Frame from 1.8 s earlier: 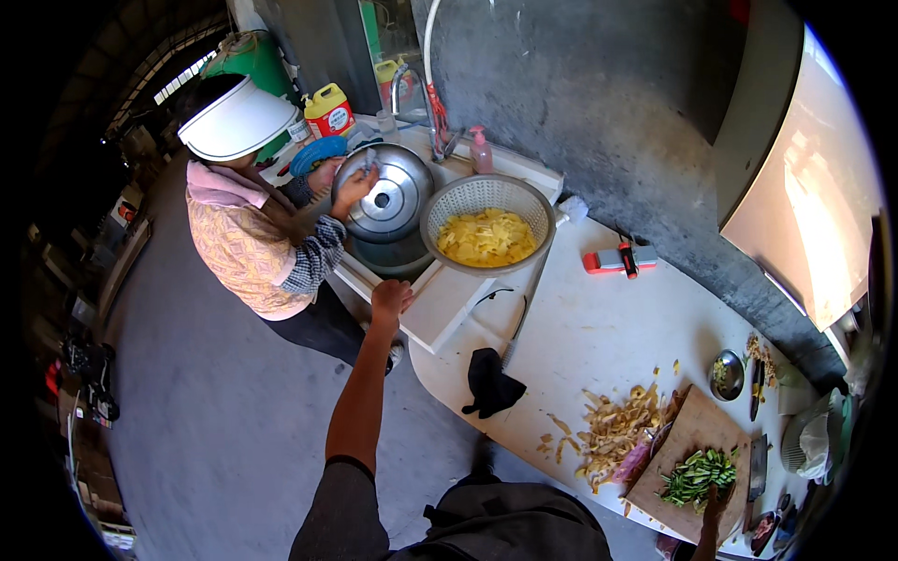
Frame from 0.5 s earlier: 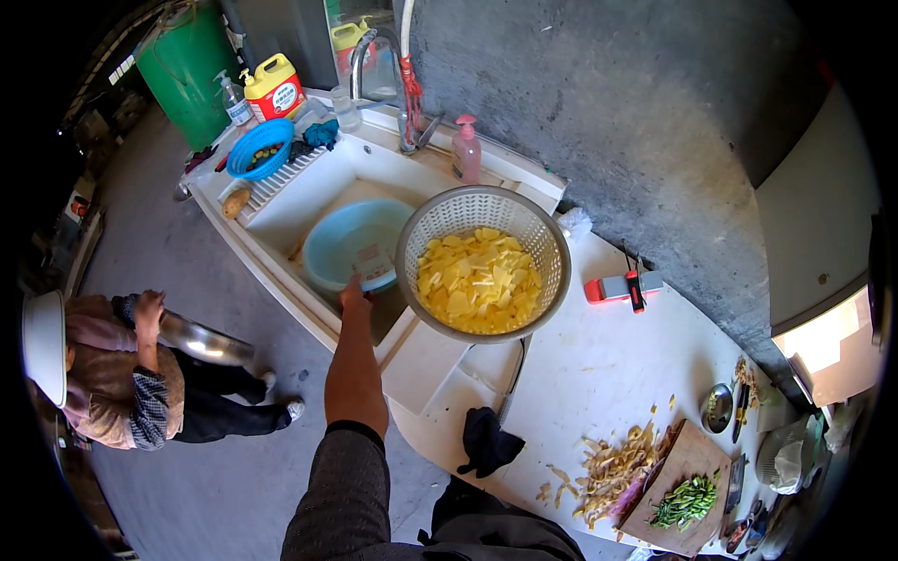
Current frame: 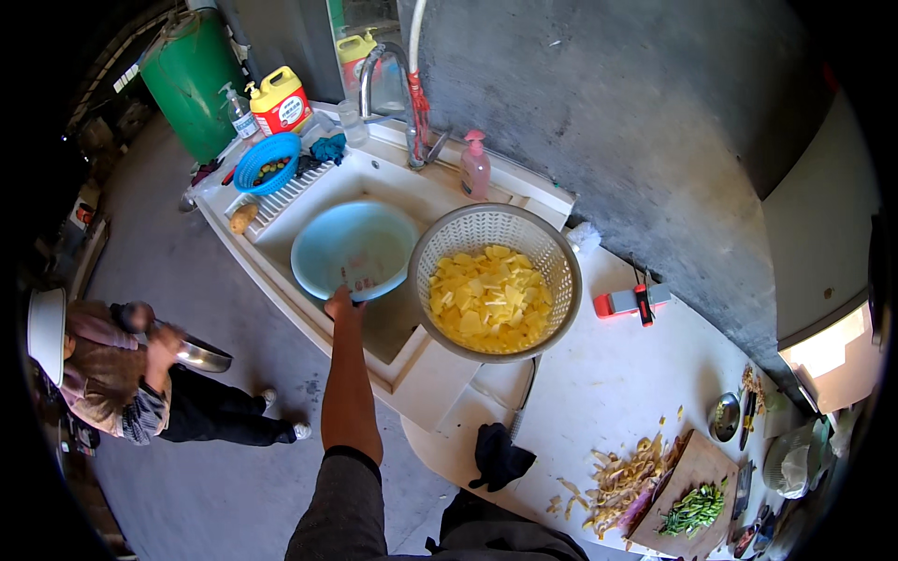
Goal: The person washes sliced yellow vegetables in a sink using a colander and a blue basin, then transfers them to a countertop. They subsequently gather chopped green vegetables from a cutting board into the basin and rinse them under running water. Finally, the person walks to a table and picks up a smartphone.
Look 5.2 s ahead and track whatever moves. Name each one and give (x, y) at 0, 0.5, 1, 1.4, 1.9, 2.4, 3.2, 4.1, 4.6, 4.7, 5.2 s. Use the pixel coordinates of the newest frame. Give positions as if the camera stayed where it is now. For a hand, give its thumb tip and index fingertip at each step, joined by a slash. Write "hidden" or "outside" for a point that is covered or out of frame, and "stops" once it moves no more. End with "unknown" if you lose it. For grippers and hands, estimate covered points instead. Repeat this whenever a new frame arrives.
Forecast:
light blue plastic basin: (355, 251) (277, 222) (260, 340) (349, 514) outside outside outside outside outside stops
wooden cutting board: (688, 498) (688, 498) (688, 498) (688, 498) (688, 498) (688, 498) (688, 498) (671, 484) (676, 491) stops
left hand: (343, 289)/(339, 287) (259, 276)/(258, 273) (241, 418)/(242, 407) outside/(332, 559) outside outside outside outside outside stops
right hand: outside/(689, 552) (686, 530)/(690, 515) (684, 519)/(700, 509) (694, 510)/(715, 497) (715, 507)/(731, 489) (694, 515)/(718, 494) (697, 511)/(709, 496) (693, 450)/(699, 439) (716, 487)/(723, 474) (709, 499)/(716, 484) (670, 554)/(678, 544)

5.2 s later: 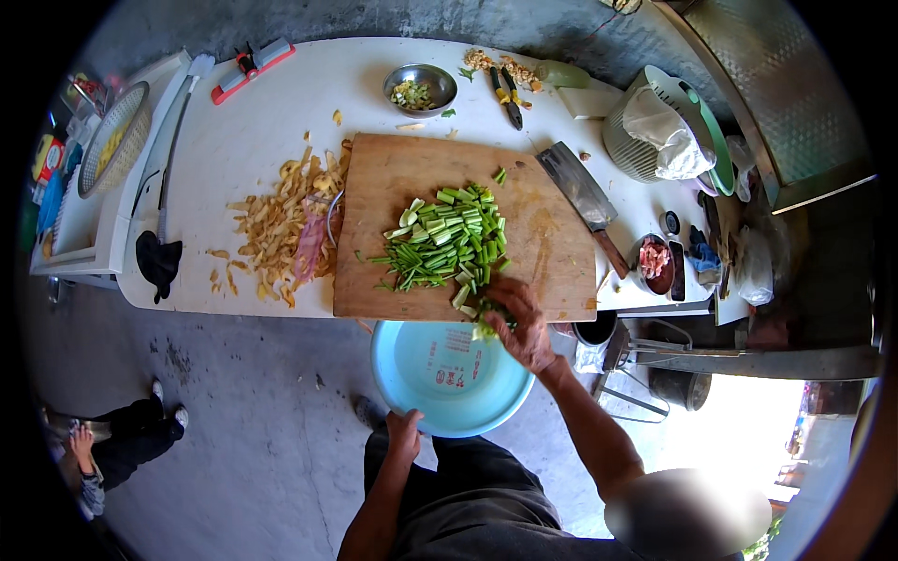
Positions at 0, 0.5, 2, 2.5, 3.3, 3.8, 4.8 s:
light blue plastic basin: (455, 366) (456, 365) (453, 375) (452, 373) (447, 373) (446, 367) (432, 366)
chopped green vegetables: (446, 244) (445, 240) (427, 252) (427, 252) (434, 236) (438, 257) (424, 358)
left hand: (420, 412)/(417, 399) (421, 413)/(416, 401) (412, 423)/(410, 412) (411, 424)/(411, 416) (412, 423)/(412, 414) (412, 420)/(412, 411) (401, 420)/(398, 408)
right hand: (488, 317)/(492, 295) (505, 206)/(520, 181) (571, 263)/(575, 249) (552, 295)/(561, 272) (373, 291)/(356, 268) (417, 247)/(413, 221) (467, 267)/(467, 238)

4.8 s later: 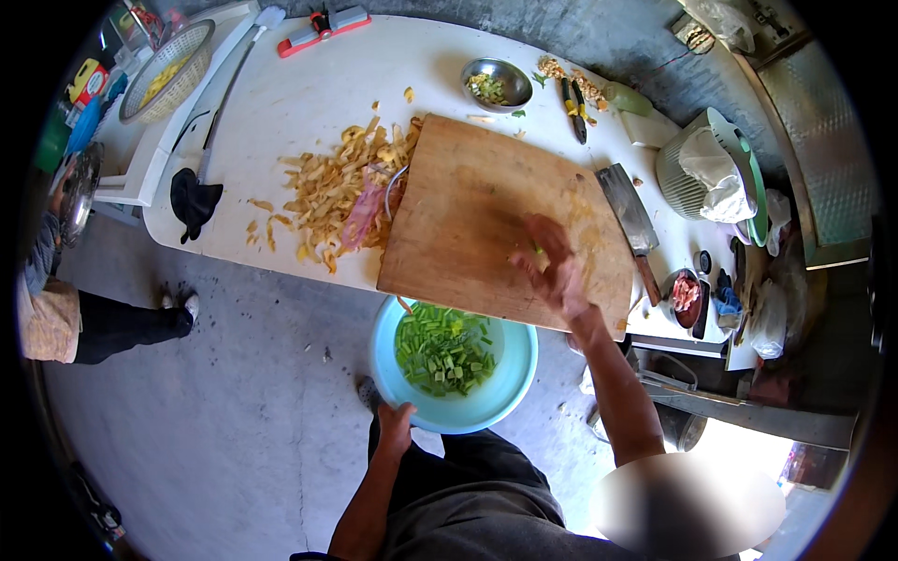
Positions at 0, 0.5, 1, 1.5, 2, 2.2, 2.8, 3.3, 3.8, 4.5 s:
light blue plastic basin: (453, 358) (446, 363) (388, 390) (319, 415) (281, 398) (260, 400) (175, 372) (107, 287) (79, 219) (87, 140)
chopped green vegetables: (443, 349) (441, 353) (387, 379) (324, 401) (299, 391) (283, 386) (207, 369) (138, 295) (102, 232) (100, 148)
left hand: (412, 406)/(411, 393) (409, 415)/(410, 407) (357, 452)/(350, 432) (294, 470)/(290, 450) (269, 457)/(265, 441) (257, 450)/(261, 443) (206, 440)/(208, 426) (134, 383)/(134, 367) (82, 299)/(90, 289) (77, 186)/(82, 182)
right hand: (517, 266)/(522, 238) (460, 390)/(453, 375) (446, 422)/(444, 403) (393, 438)/(402, 419) (361, 432)/(363, 428) (351, 434)/(352, 428) (245, 384)/(251, 375) (152, 279)/(169, 279) (110, 202)/(120, 212) (110, 147)/(114, 153)

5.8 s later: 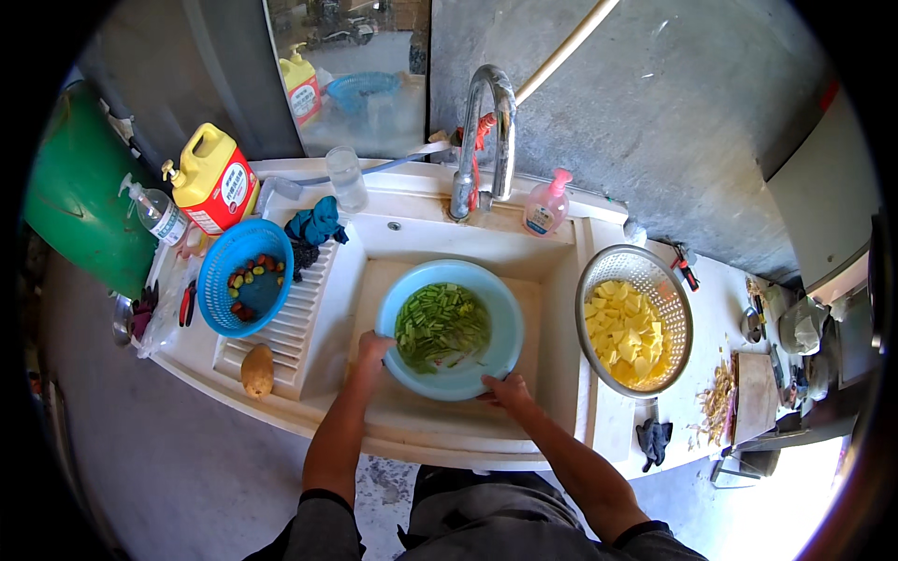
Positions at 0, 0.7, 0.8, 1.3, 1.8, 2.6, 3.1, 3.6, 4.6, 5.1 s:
left hand: (395, 341)/(394, 338) (401, 339)/(377, 311) (401, 338)/(377, 310) (405, 337)/(383, 306) (440, 377)/(429, 330) (439, 361)/(440, 345) (433, 353)/(434, 330) (417, 326)/(411, 317) (428, 340)/(429, 318) (426, 359)/(429, 333)
right hand: (483, 379)/(488, 380) (518, 221)/(501, 187) (527, 214)/(507, 184) (519, 229)/(513, 202) (469, 365)/(476, 333) (459, 364)/(467, 347) (457, 377)/(450, 354) (429, 376)/(418, 346) (450, 389)/(450, 365) (469, 358)/(467, 338)

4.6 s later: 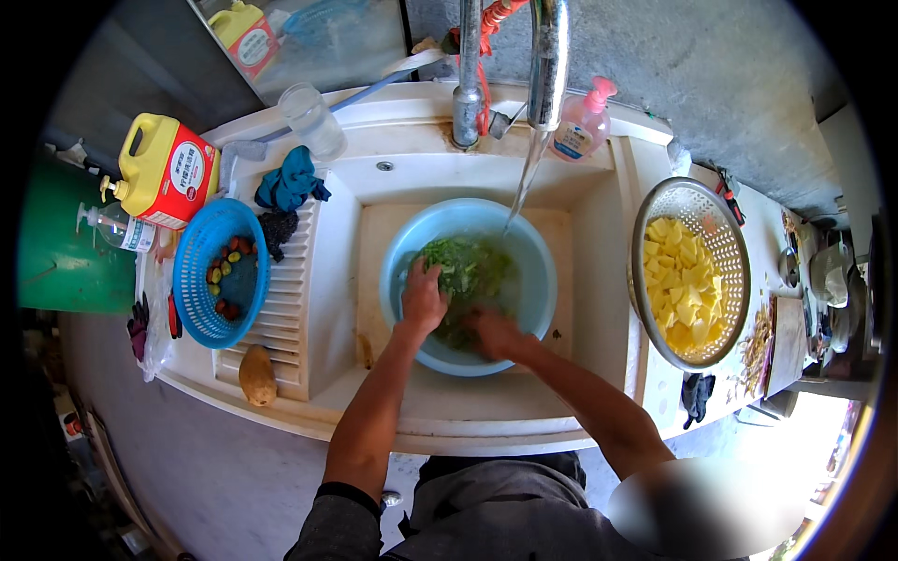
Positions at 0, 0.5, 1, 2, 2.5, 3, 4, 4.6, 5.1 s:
left hand: (442, 293)/(440, 267) (442, 314)/(442, 284) (437, 320)/(441, 293) (451, 322)/(453, 293) (454, 333)/(458, 317) (468, 331)/(469, 311) (450, 317)/(461, 296) (429, 327)/(430, 325) (501, 438)/(495, 412)
right hand: (474, 346)/(471, 317) (492, 307)/(487, 283) (467, 333)/(465, 322) (474, 355)/(476, 346) (485, 308)/(487, 286) (505, 113)/(516, 105) (535, 426)/(528, 414) (604, 483)/(601, 474) (596, 494)/(599, 482)

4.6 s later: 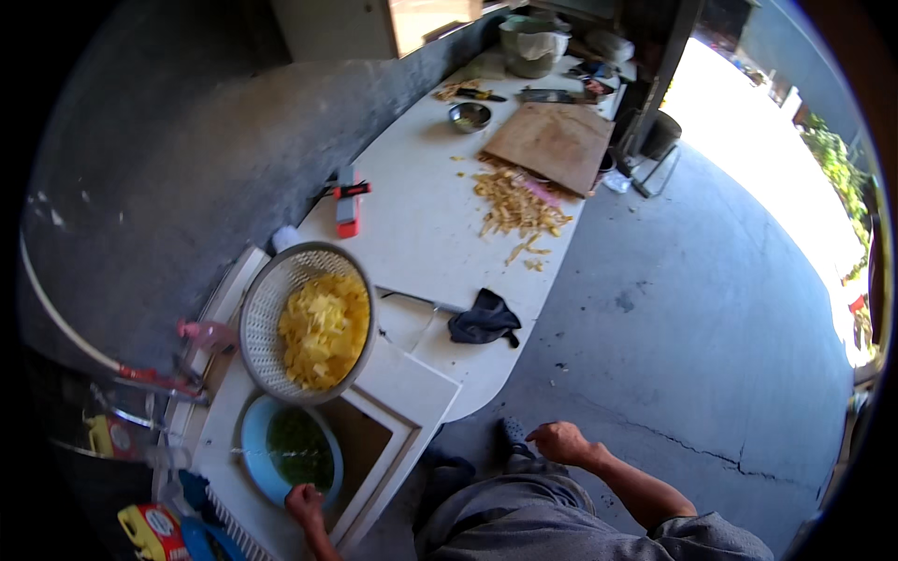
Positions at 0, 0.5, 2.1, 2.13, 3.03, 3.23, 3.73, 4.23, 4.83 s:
left hand: (309, 487)/(310, 486) (359, 516)/(330, 508) (529, 549)/(532, 547) (527, 549)/(531, 547) (557, 539)/(560, 533) (552, 536)/(554, 531) outside outside outside
right hand: (537, 442)/(527, 439) (573, 437)/(568, 425) (604, 381)/(605, 379) (600, 382)/(602, 380) (481, 435)/(492, 430) (412, 498)/(431, 485) outside/(378, 551) outside outside

